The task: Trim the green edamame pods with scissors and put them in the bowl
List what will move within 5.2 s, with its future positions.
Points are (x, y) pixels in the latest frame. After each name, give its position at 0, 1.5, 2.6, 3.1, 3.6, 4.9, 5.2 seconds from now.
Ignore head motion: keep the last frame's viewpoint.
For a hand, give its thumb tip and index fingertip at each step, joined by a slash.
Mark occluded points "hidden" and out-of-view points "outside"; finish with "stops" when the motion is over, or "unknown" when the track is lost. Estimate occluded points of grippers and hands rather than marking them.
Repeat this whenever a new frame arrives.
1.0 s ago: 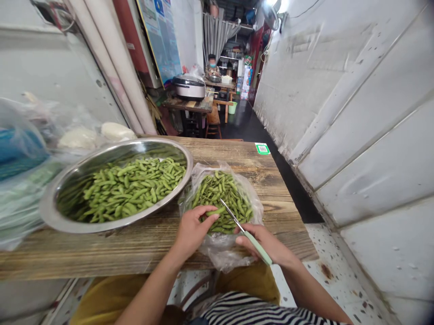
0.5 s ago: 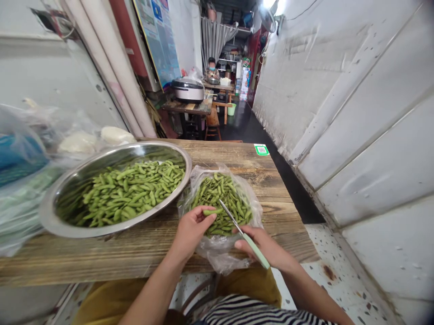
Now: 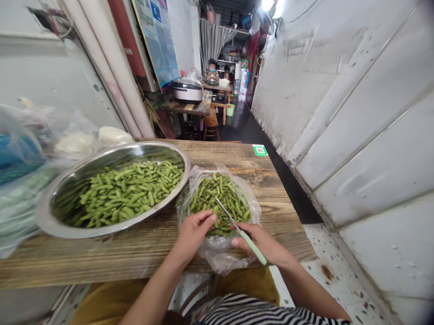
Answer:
small bunch of green edamame pods: (210, 215) (211, 210) (208, 211) (158, 194) hidden hidden hidden
left hand: (218, 215)/(219, 215) (221, 209)/(223, 210) (221, 209)/(217, 211) (170, 187)/(165, 183) (217, 202)/(217, 201) (220, 209)/(215, 206) (223, 211)/(219, 210)
right hand: (231, 243)/(230, 236) (239, 234)/(237, 233) (233, 242)/(231, 238) (235, 235)/(237, 233) (235, 234)/(236, 231) (236, 236)/(235, 238) (231, 239)/(232, 238)

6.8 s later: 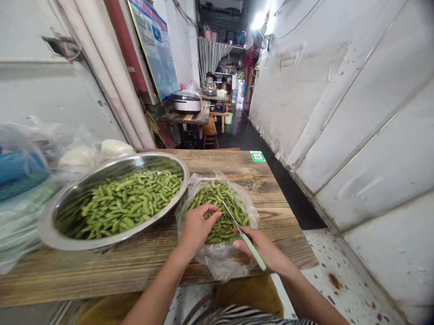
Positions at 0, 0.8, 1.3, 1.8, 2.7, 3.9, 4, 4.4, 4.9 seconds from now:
small bunch of green edamame pods: (210, 214) (209, 214) (211, 217) (211, 222) (212, 205) (212, 217) (213, 217) (208, 213) (216, 202)
left hand: (219, 212)/(219, 210) (220, 211)/(218, 213) (220, 212)/(213, 217) (223, 217)/(218, 221) (219, 208)/(219, 209) (220, 214)/(215, 215) (221, 215)/(216, 216) (215, 210)/(211, 211) (221, 204)/(223, 200)
right hand: (232, 244)/(234, 238) (233, 240)/(235, 238) (231, 244)/(230, 242) (229, 247)/(230, 244) (237, 239)/(238, 238) (234, 245)/(232, 244) (233, 246)/(231, 244) (234, 241)/(236, 243) (241, 235)/(240, 235)

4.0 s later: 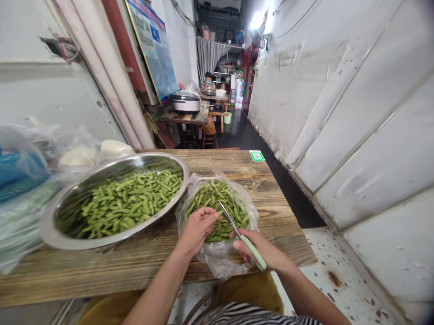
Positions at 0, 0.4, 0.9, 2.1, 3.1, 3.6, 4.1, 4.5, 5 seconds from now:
scissors with pale green handles: (241, 236) (242, 233) (249, 229) (241, 233) (244, 231) (238, 235) (242, 230) (247, 229) (242, 233)
small bunch of green edamame pods: (212, 216) (207, 212) (215, 201) (211, 213) (207, 214) (210, 215) (145, 193) hidden hidden
left hand: (221, 214)/(215, 215) (215, 209)/(211, 210) (221, 203)/(223, 200) (223, 214)/(217, 215) (220, 211)/(214, 212) (218, 208)/(209, 218) (167, 186)/(159, 185) (218, 201)/(221, 200) (222, 211)/(221, 214)
right hand: (232, 244)/(231, 242) (233, 240)/(235, 241) (241, 233)/(240, 234) (232, 245)/(236, 244) (234, 239)/(234, 236) (228, 244)/(227, 239) (233, 237)/(235, 236) (238, 233)/(238, 232) (233, 241)/(233, 238)

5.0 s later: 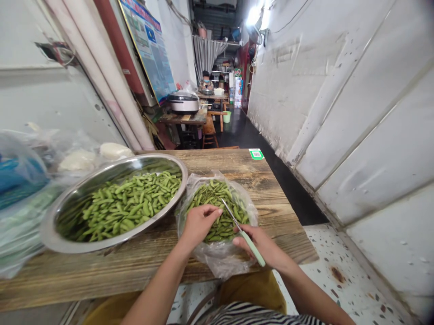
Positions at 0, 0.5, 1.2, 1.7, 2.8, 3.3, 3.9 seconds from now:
small bunch of green edamame pods: (213, 212) (210, 213) (210, 214) (204, 199) (210, 214) (206, 212) (158, 200)
left hand: (222, 210)/(221, 213) (218, 210)/(214, 212) (211, 207)/(207, 210) (208, 202)/(211, 202) (220, 214)/(217, 216) (212, 207)/(208, 210) (174, 196)/(168, 190)

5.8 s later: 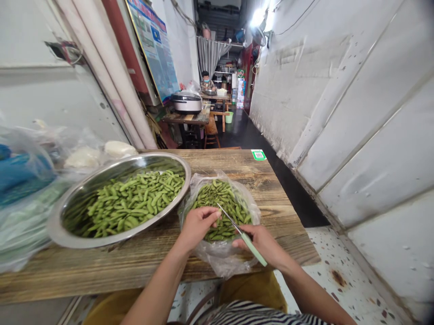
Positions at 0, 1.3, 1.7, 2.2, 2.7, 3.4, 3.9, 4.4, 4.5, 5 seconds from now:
left hand: (222, 213)/(223, 215) (192, 201)/(193, 199) (187, 211)/(190, 210) (214, 213)/(213, 209) (220, 219)/(219, 217) (213, 213)/(210, 211) (214, 215)/(208, 215) (163, 197)/(153, 186) (174, 200)/(172, 192) (192, 212)/(192, 211)

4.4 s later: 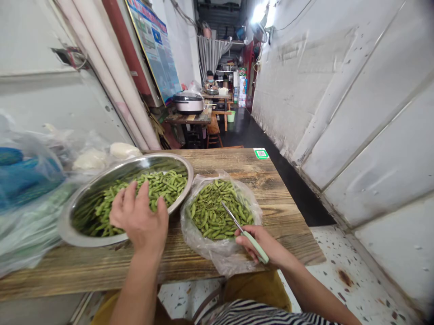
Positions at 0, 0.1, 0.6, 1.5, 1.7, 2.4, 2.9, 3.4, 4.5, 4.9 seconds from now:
scissors with pale green handles: (243, 232) (243, 233) (242, 235) (243, 237) (243, 238) (241, 235) (240, 238) (241, 242) (248, 229) (243, 235)
small bunch of green edamame pods: hidden hidden hidden (211, 219) (212, 220) (208, 213) (208, 214) (213, 224) (209, 205) (215, 213)
left hand: (165, 198)/(156, 187) (176, 201)/(174, 192) (195, 212)/(195, 211) (217, 219)/(217, 222) (218, 220)/(217, 223) (210, 210)/(208, 214) (214, 216)/(214, 212) (220, 221)/(218, 235) (217, 203)/(216, 205) (221, 211)/(221, 215)
right hand: (235, 238)/(236, 240) (235, 239)/(236, 240) (234, 243)/(236, 242) (235, 254)/(237, 248) (235, 255)/(237, 247) (233, 248)/(234, 241) (232, 253)/(233, 243) (232, 255)/(238, 252) (239, 239)/(240, 236) (235, 246)/(235, 239)

